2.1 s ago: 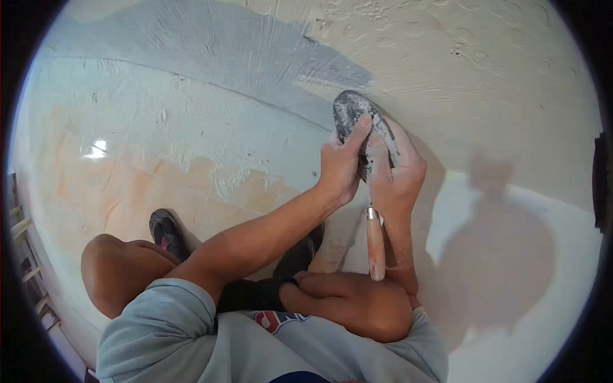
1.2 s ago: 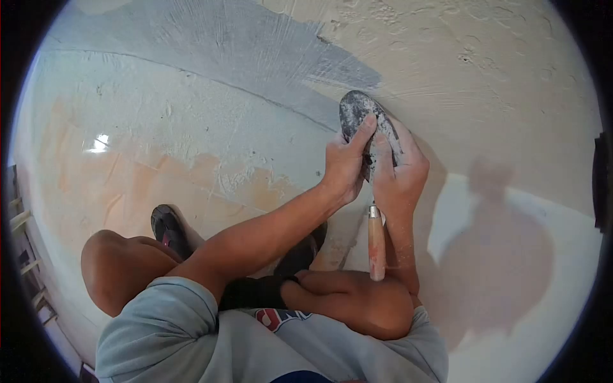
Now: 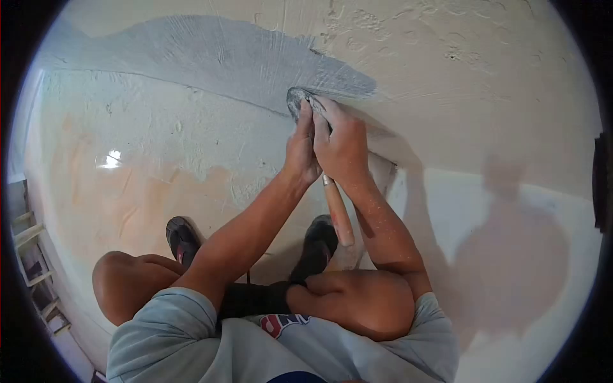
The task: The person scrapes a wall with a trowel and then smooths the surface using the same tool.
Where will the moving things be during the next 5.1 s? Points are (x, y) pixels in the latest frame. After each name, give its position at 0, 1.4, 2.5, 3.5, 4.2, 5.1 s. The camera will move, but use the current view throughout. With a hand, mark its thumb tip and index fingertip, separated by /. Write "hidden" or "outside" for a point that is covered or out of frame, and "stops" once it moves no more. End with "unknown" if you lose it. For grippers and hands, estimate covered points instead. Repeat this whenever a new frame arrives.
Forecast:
metal trowel with wooden handle: (314, 139) (325, 142) (334, 152) (381, 160) (358, 151) (352, 154)
left hand: (301, 104)/(329, 106) (314, 109)/(344, 117) (323, 115)/(337, 123) (377, 125)/(388, 132) (352, 118)/(363, 123) (346, 119)/(362, 126)
right hand: (320, 113)/(315, 97) (333, 115)/(329, 102) (346, 129)/(345, 114) (398, 141)/(399, 119) (370, 128)/(370, 109) (364, 136)/(353, 119)

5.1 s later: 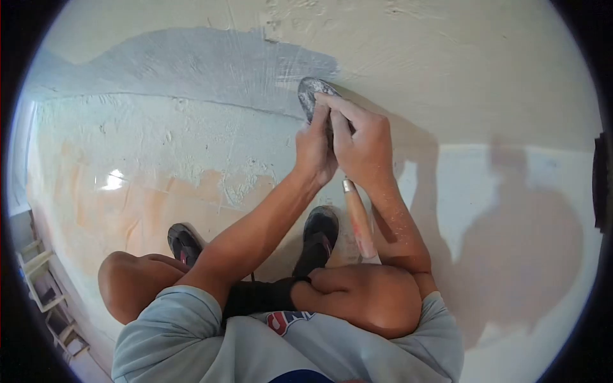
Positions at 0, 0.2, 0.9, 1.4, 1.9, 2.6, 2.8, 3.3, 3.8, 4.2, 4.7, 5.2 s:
metal trowel with wooden handle: (330, 136) (350, 140) (312, 133) (352, 139) (302, 127) (290, 124) (284, 122) (360, 136) (319, 129) (337, 135) (355, 139) (328, 134)
left hand: (321, 102)/(339, 108) (339, 102)/(357, 107) (303, 103)/(327, 107) (341, 103)/(358, 108) (293, 97)/(319, 101) (281, 99)/(305, 107) (272, 97)/(295, 98) (348, 96)/(362, 106) (310, 97)/(329, 101) (336, 102)/(349, 105) (343, 100)/(355, 100) (315, 101)/(334, 105)
right hand: (337, 114)/(324, 100) (359, 119)/(349, 98) (320, 115)/(306, 102) (364, 119)/(348, 105) (305, 107)/(294, 102) (292, 103)/(282, 102) (286, 102)/(276, 102) (370, 114)/(357, 110) (325, 109)/(309, 106) (347, 116)/(329, 112) (365, 119)/(351, 119) (337, 117)/(325, 119)

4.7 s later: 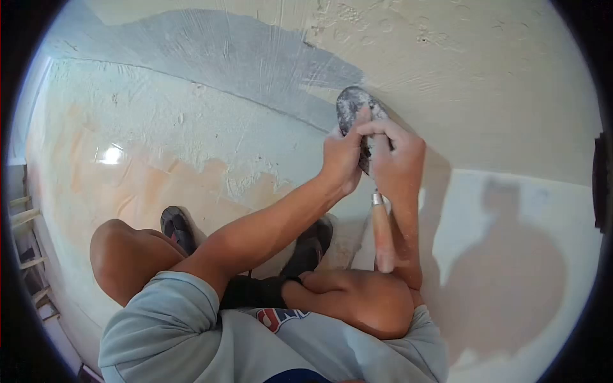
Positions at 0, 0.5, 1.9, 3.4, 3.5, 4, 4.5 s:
metal trowel with wooden handle: (366, 147) (341, 140) (327, 133) (311, 125) (330, 134) (344, 133) (343, 138)
left hand: (361, 111)/(370, 113) (333, 108)/(349, 115) (315, 103)/(336, 113) (312, 104)/(337, 105) (322, 108)/(347, 117) (340, 107)/(354, 117) (341, 109)/(356, 118)
right hand: (378, 130)/(365, 129) (353, 124)/(342, 125) (333, 115)/(322, 115) (321, 115)/(315, 114) (341, 122)/(332, 116) (352, 116)/(341, 111) (358, 117)/(346, 111)

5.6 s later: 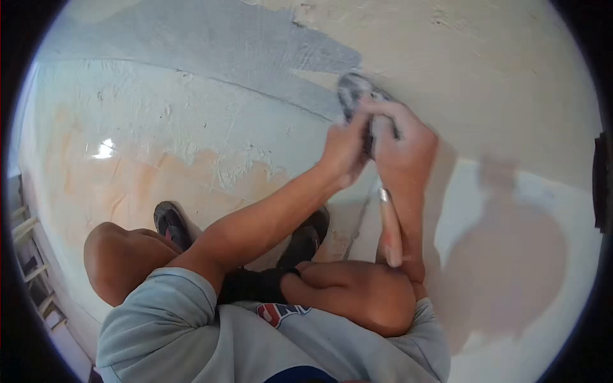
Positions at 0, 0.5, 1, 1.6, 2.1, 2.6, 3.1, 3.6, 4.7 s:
metal trowel with wooden handle: (369, 134) (357, 129) (312, 156) (233, 132) (261, 148) (267, 158) (253, 132) (219, 132) (217, 149)
left hand: (360, 102)/(377, 113) (351, 99)/(369, 114) (295, 119)/(303, 131) (244, 79)/(247, 103) (297, 97)/(284, 136) (302, 110)/(295, 141) (290, 54)/(295, 113) (231, 52)/(248, 104) (224, 101)/(234, 122)
right hand: (381, 118)/(374, 110) (370, 111)/(362, 104) (336, 128)/(333, 123) (292, 135)/(305, 143) (271, 112)/(284, 111) (134, 128)/(156, 90) (255, 141)/(274, 99) (303, 78)/(302, 61) (328, 130)/(328, 114)

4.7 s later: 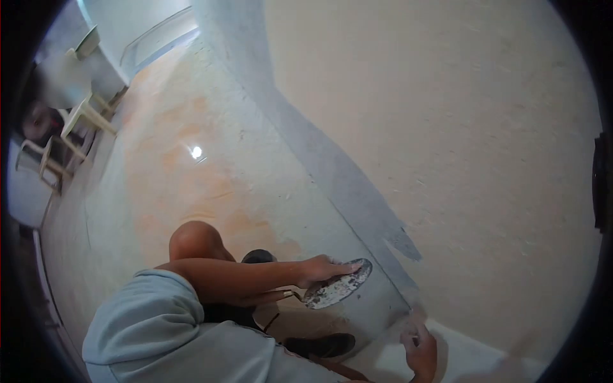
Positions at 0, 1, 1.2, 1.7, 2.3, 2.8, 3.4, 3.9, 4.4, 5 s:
metal trowel with wooden handle: (328, 292) (378, 299) (377, 291) (383, 294) (381, 296) (377, 295) (374, 293) (371, 288) stops
left hand: (358, 266)/(352, 282) (386, 275)/(381, 280) (393, 272)/(388, 272) (399, 273)/(395, 274) (398, 268)/(408, 286) (394, 268)/(405, 284) (390, 268)/(400, 283) (385, 263)/(393, 280) (392, 267)/(396, 279) (390, 270)/(391, 278)
right hand: (406, 327)/(413, 313) (384, 299)/(384, 302) (381, 294)/(383, 293) (393, 287)/(392, 289) (390, 284)/(390, 285) (388, 286)/(391, 284) (384, 286)/(385, 286) (380, 278)/(381, 277) stops

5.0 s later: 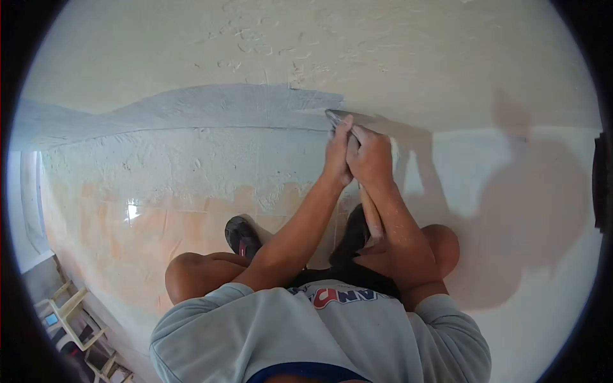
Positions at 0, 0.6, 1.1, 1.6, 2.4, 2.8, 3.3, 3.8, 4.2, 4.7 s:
metal trowel with wooden handle: (351, 146) (349, 148) (332, 147) (340, 151) (352, 151) (312, 144) (337, 150) (341, 149) (339, 152) (351, 152)
left hand: (349, 119)/(357, 124) (349, 119)/(355, 128) (322, 119)/(330, 122) (330, 125)/(339, 128) (340, 124)/(352, 126) (296, 122)/(316, 120) (325, 122)/(341, 124) (330, 123)/(343, 123) (331, 124)/(346, 127) (333, 131)/(354, 125)
right hand: (353, 134)/(352, 133) (354, 135)/(354, 139) (339, 134)/(340, 135) (344, 132)/(349, 135) (354, 133)/(357, 135) (311, 129)/(316, 130) (340, 130)/(345, 133) (341, 128)/(345, 128) (345, 135)/(348, 133) (351, 136)/(358, 134)

